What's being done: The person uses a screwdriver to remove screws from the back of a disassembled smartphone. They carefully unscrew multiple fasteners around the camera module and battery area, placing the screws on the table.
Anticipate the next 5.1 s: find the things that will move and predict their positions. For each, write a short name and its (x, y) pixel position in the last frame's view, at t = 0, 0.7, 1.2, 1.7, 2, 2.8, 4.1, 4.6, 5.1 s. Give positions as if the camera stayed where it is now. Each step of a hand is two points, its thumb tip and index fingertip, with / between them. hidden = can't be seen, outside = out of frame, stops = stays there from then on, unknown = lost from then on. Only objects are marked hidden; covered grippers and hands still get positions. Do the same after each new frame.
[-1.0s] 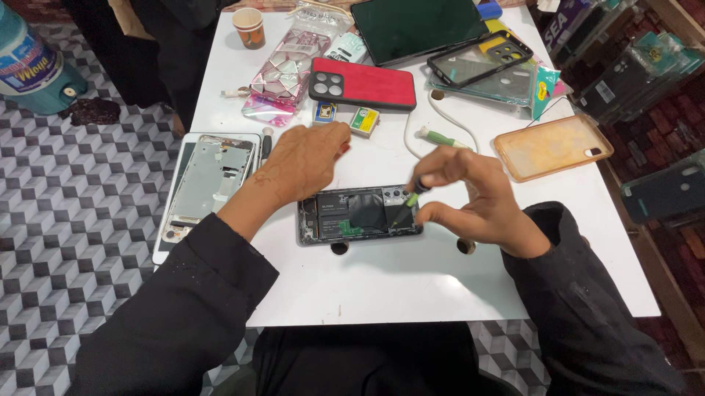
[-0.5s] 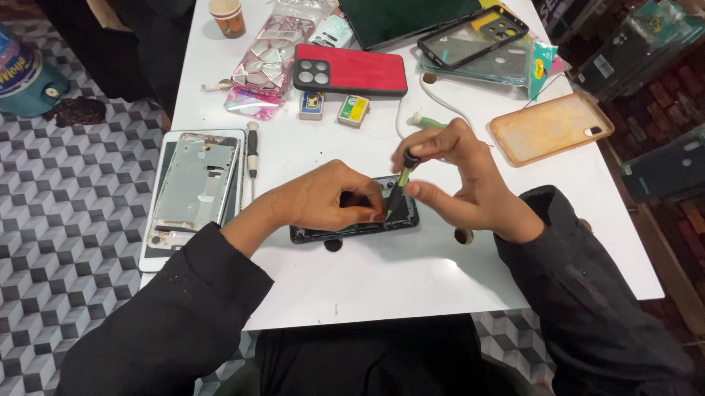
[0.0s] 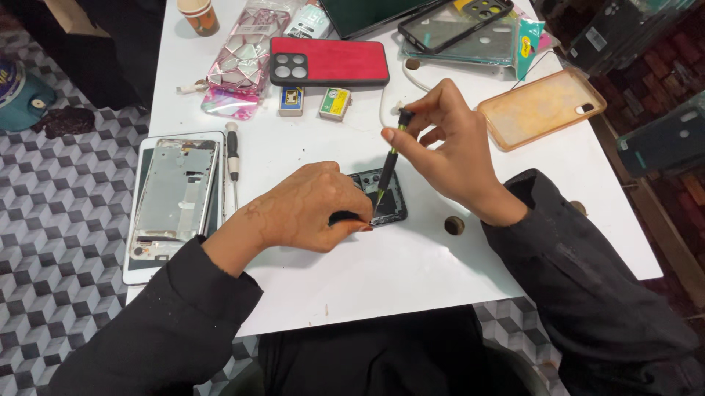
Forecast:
green and black precision screwdriver: (390, 163) (432, 126) (409, 176) (404, 179) (393, 177) (435, 126) (437, 146) (412, 182) (410, 184)
left hand: (363, 231)/(360, 228) (365, 184)/(369, 181) (366, 180)/(375, 182) (370, 179)/(374, 178) (373, 175)/(374, 177) (324, 143)/(391, 128) (292, 123)/(359, 106) stops
right hand: (390, 130)/(415, 113) (390, 137)/(394, 121) (376, 189)/(363, 178) (386, 175)/(376, 173) (400, 170)/(378, 166) (402, 123)/(406, 121) (402, 167)/(400, 161) (407, 201)/(395, 195) (405, 203)/(398, 196)

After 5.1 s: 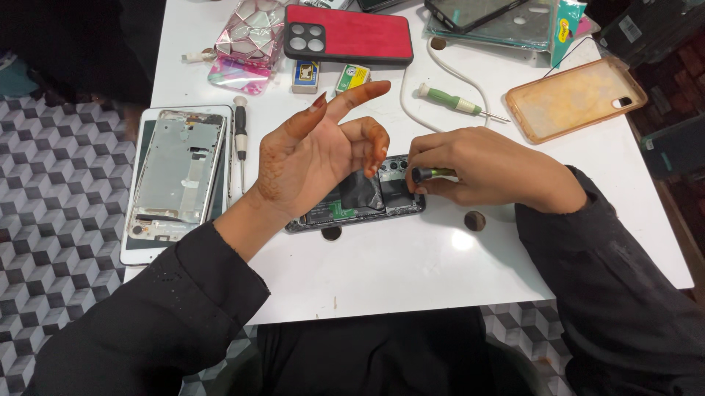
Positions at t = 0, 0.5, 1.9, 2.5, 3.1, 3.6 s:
green and black precision screwdriver: (433, 174) (433, 172) (459, 92) (441, 99) (424, 123) (420, 141)
left hand: (317, 103)/(389, 91) (314, 101)/(389, 91) (400, 225)/(396, 187) stops
right hand: (425, 193)/(419, 185) (424, 194)/(417, 185) (469, 76)/(463, 73) (437, 111)/(462, 44) (422, 142)/(431, 76) (423, 161)/(433, 106)

